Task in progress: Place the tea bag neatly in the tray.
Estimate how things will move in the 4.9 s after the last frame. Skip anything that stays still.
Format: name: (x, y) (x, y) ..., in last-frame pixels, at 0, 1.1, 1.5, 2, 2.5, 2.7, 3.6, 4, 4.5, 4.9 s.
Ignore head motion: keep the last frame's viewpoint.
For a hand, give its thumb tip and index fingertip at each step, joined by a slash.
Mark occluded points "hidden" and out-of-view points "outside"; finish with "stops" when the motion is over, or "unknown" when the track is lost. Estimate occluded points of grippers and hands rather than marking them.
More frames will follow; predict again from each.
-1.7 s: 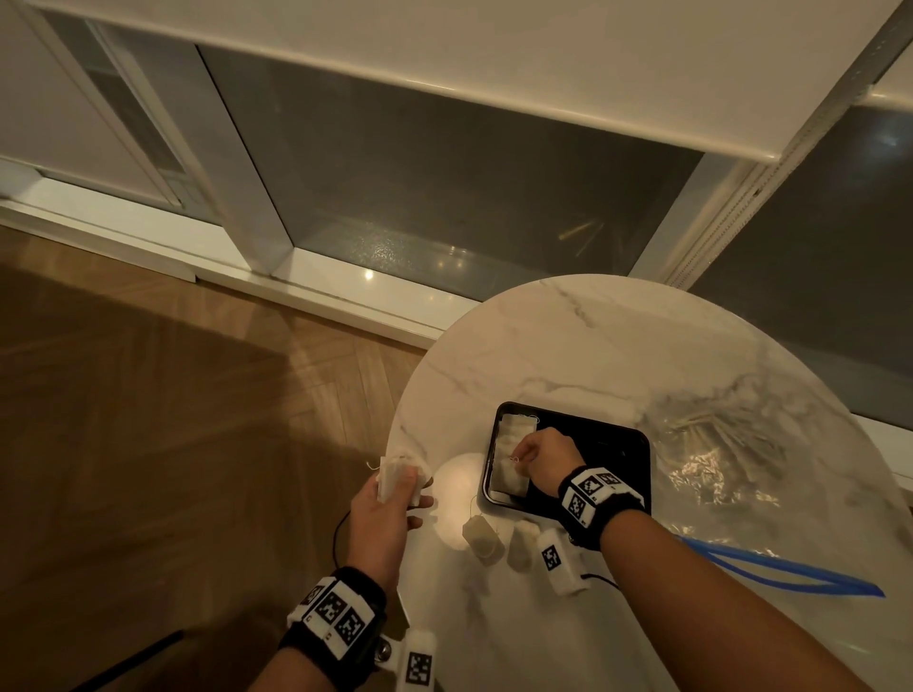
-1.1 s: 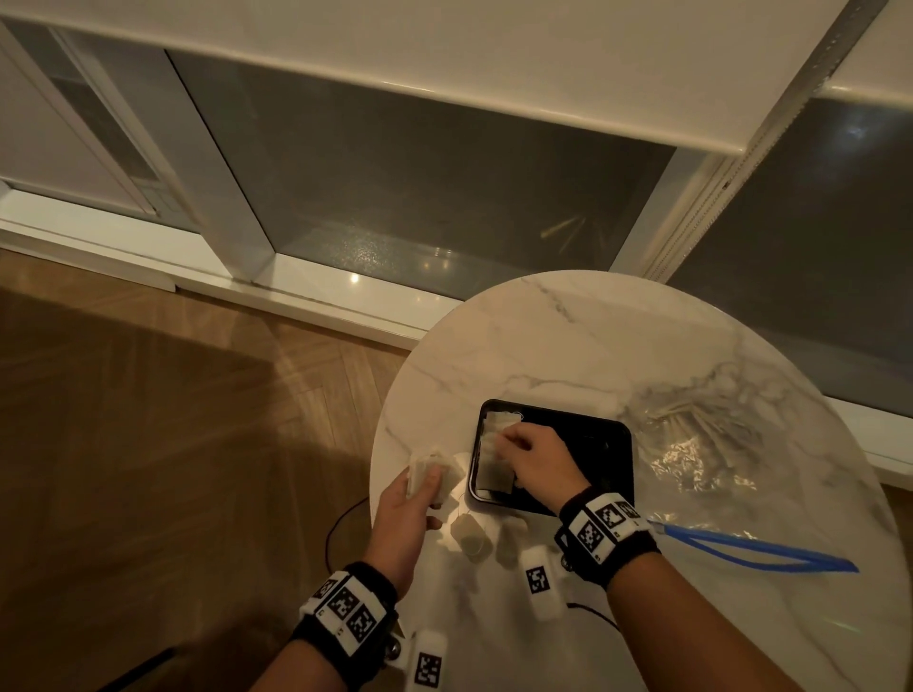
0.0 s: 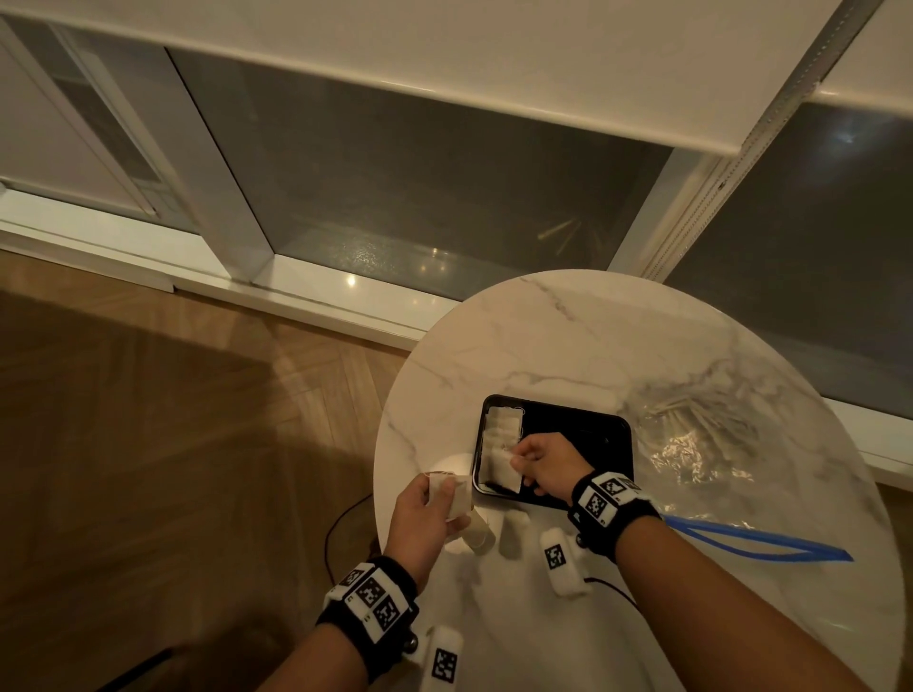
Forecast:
white tea bag: (452, 494) (465, 493) (467, 492) (467, 492) (467, 491) (468, 492) (470, 477) (526, 494) (568, 469) (565, 473)
left hand: (451, 480)/(458, 483) (465, 477)/(473, 483) (464, 477)/(473, 481) (466, 476)/(475, 482) (464, 476)/(475, 482) (466, 476)/(476, 482) (465, 465)/(476, 464) (515, 479)/(518, 478) (551, 496)/(525, 483) (546, 487)/(521, 472)
right hand: (513, 459)/(514, 460) (508, 472)/(520, 455) (501, 475)/(516, 471) (514, 457)/(516, 463) (514, 451)/(517, 454) (507, 462)/(518, 455) (532, 440)/(533, 435) (537, 498)/(533, 489) (576, 476)/(577, 469) (573, 478)/(575, 471)

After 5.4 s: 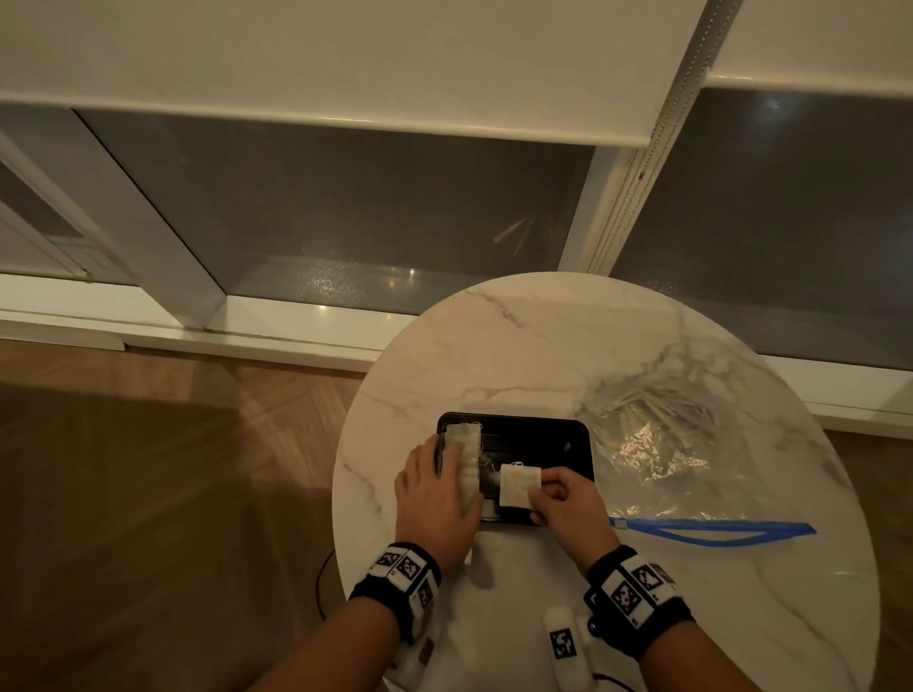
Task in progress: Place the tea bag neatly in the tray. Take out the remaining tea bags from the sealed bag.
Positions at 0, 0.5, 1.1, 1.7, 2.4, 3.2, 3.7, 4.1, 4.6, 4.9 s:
white tea bag: (519, 485) (505, 448) (500, 445) (498, 441) (496, 438) (495, 447) stops
clear zip bag with blue seal: (669, 454) (669, 454) (669, 454) (669, 454) (669, 454) (669, 454) (669, 454) (678, 444) (683, 471) (675, 464)
left hand: (485, 492)/(461, 442) (485, 489)/(419, 439) (485, 483)/(423, 443) (484, 484)/(425, 444) (488, 481)/(418, 441) (469, 515)/(469, 514) (695, 560)/(687, 539) (689, 499)/(691, 456) (693, 600)/(731, 526) unknown
right hand: (531, 491)/(530, 483) (514, 454)/(518, 451) (506, 449)/(510, 446) (509, 445)/(509, 442) (507, 445)/(511, 440) (636, 514)/(635, 503) (718, 594)/(714, 553) (732, 564)/(721, 561) (718, 525)/(715, 516) unknown

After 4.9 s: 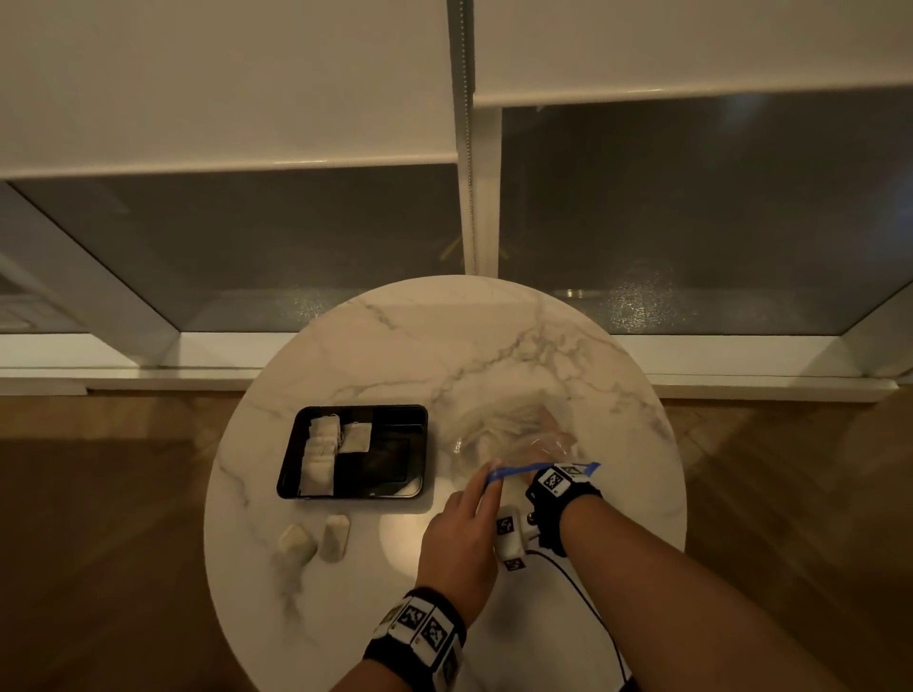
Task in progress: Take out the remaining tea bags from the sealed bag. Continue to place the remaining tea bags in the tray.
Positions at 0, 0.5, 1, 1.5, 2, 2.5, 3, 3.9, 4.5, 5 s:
bunch of white tea bags: hidden hidden (518, 467) (542, 532) (450, 575) (416, 569) (346, 559) (253, 521) (239, 510) (252, 511)
white tea bag: hidden hidden hidden hidden hidden hidden (381, 563) (335, 451) (350, 447) (273, 452)
white tea bag: hidden hidden hidden hidden hidden hidden hidden (276, 529) (335, 477) (241, 475)

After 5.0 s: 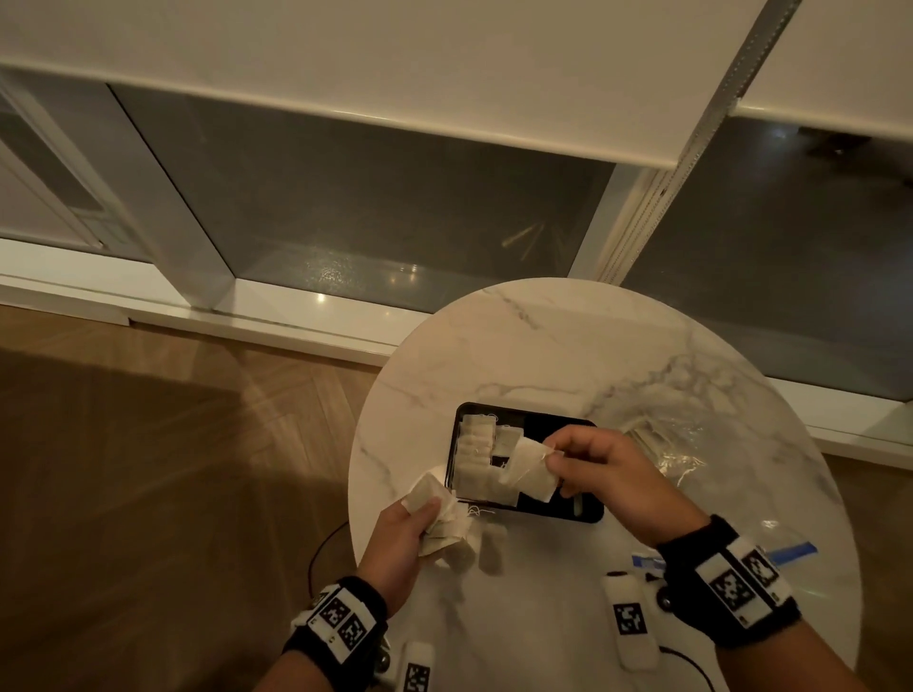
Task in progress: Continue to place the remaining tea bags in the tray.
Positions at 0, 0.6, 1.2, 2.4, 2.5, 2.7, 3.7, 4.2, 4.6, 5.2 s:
bunch of white tea bags: (438, 514) (463, 536) (408, 534) (431, 489) (433, 489) (435, 487) stops
white tea bag: (531, 469) (475, 530) hidden hidden hidden hidden hidden hidden hidden hidden
white tea bag: (499, 487) (499, 487) (500, 485) (510, 449) (513, 450) (517, 451) (510, 443) (510, 443) (511, 444) (524, 435)
left hand: (436, 504)/(451, 499) (471, 520)/(478, 519) (409, 523)/(419, 514) (434, 482)/(440, 473) (436, 480)/(442, 471) (438, 479)/(445, 474) (443, 476)/(448, 474) stops
right hand: (549, 462)/(540, 461) (492, 498)/(491, 499) (507, 491)/(514, 477) (511, 442)/(518, 446) (514, 442)/(521, 444) (523, 440)/(528, 441) (512, 440)/(523, 436) (510, 439)/(523, 434) (514, 435)/(518, 437) (534, 435)/(535, 434)

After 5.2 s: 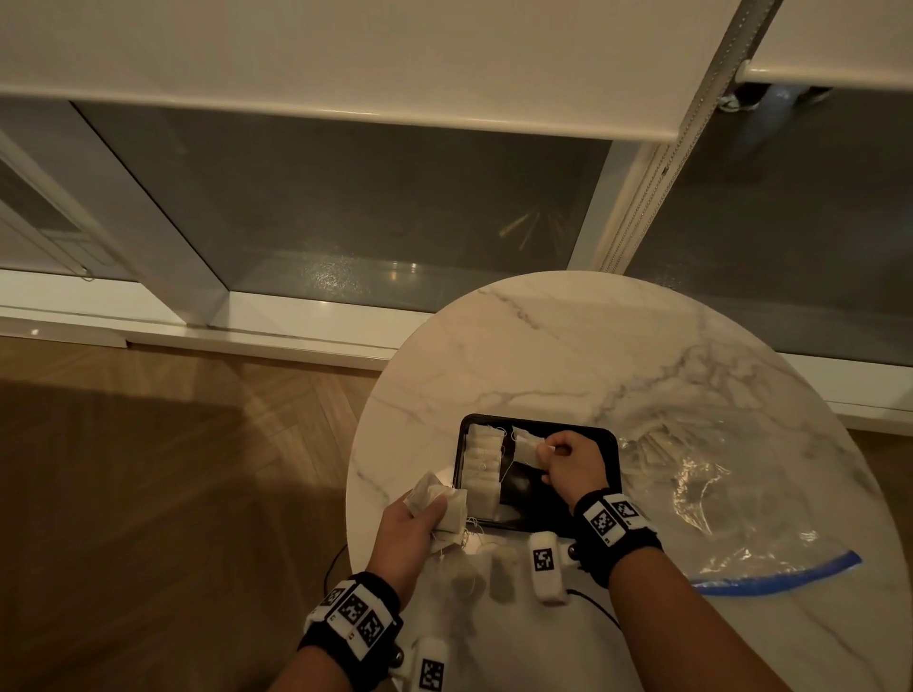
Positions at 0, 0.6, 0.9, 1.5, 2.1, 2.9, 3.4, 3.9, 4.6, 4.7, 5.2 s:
bunch of white tea bags: (439, 511) (438, 509) (439, 508) (439, 509) (441, 508) (441, 493) (462, 486) (452, 495) (436, 501) (431, 505) (426, 512)
white tea bag: hidden hidden hidden hidden hidden hidden (480, 486) (522, 472) (536, 459) (536, 460) (522, 462)
left hand: (444, 497)/(453, 494) (443, 496)/(451, 495) (445, 497)/(453, 492) (445, 497)/(453, 492) (447, 496)/(454, 492) (446, 487)/(456, 483) (463, 470)/(483, 471) (449, 474)/(471, 486) (439, 485)/(457, 487) (433, 487)/(450, 489) (428, 494)/(444, 496)
right hand: (541, 447)/(542, 446) (531, 445)/(535, 444) (531, 447)/(538, 440) (523, 440)/(527, 439) (519, 452)/(528, 437) (528, 435)/(530, 431) (488, 481)/(494, 482) (538, 461)/(540, 460) (553, 455)/(547, 450) (552, 458)/(549, 452) (532, 459)/(533, 455)

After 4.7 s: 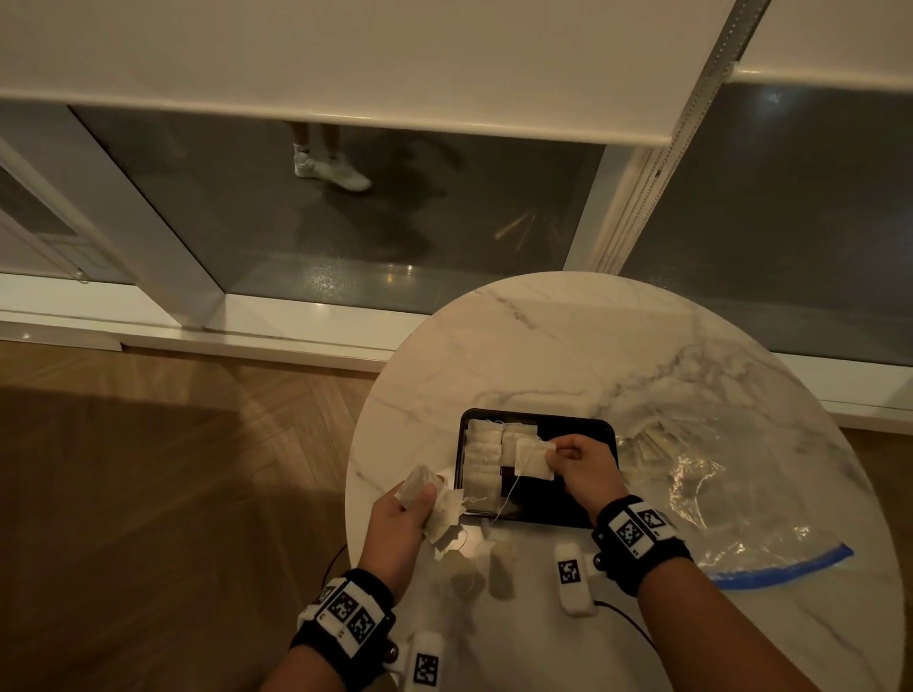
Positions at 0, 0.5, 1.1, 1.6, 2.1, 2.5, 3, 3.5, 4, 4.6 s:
bunch of white tea bags: (431, 502) (426, 510) (427, 512) (430, 514) (423, 528) (417, 534) (421, 533) (418, 531) (431, 516) (476, 487)
left hand: (432, 485)/(450, 487) (427, 491)/(444, 494) (428, 494)/(444, 497) (432, 497)/(448, 499) (423, 509)/(439, 511) (417, 517)/(432, 514) (419, 516)/(435, 514) (417, 515)/(431, 513) (431, 498)/(448, 499) (453, 469)/(477, 464)
right hand: (550, 456)/(547, 450) (530, 458)/(531, 453) (544, 457)/(547, 448) (512, 532)/(518, 557) (495, 535)/(504, 521) (492, 534)/(492, 538) (524, 480)/(517, 493) (522, 474)/(535, 469) (542, 454)/(539, 453) (510, 486)/(507, 492)

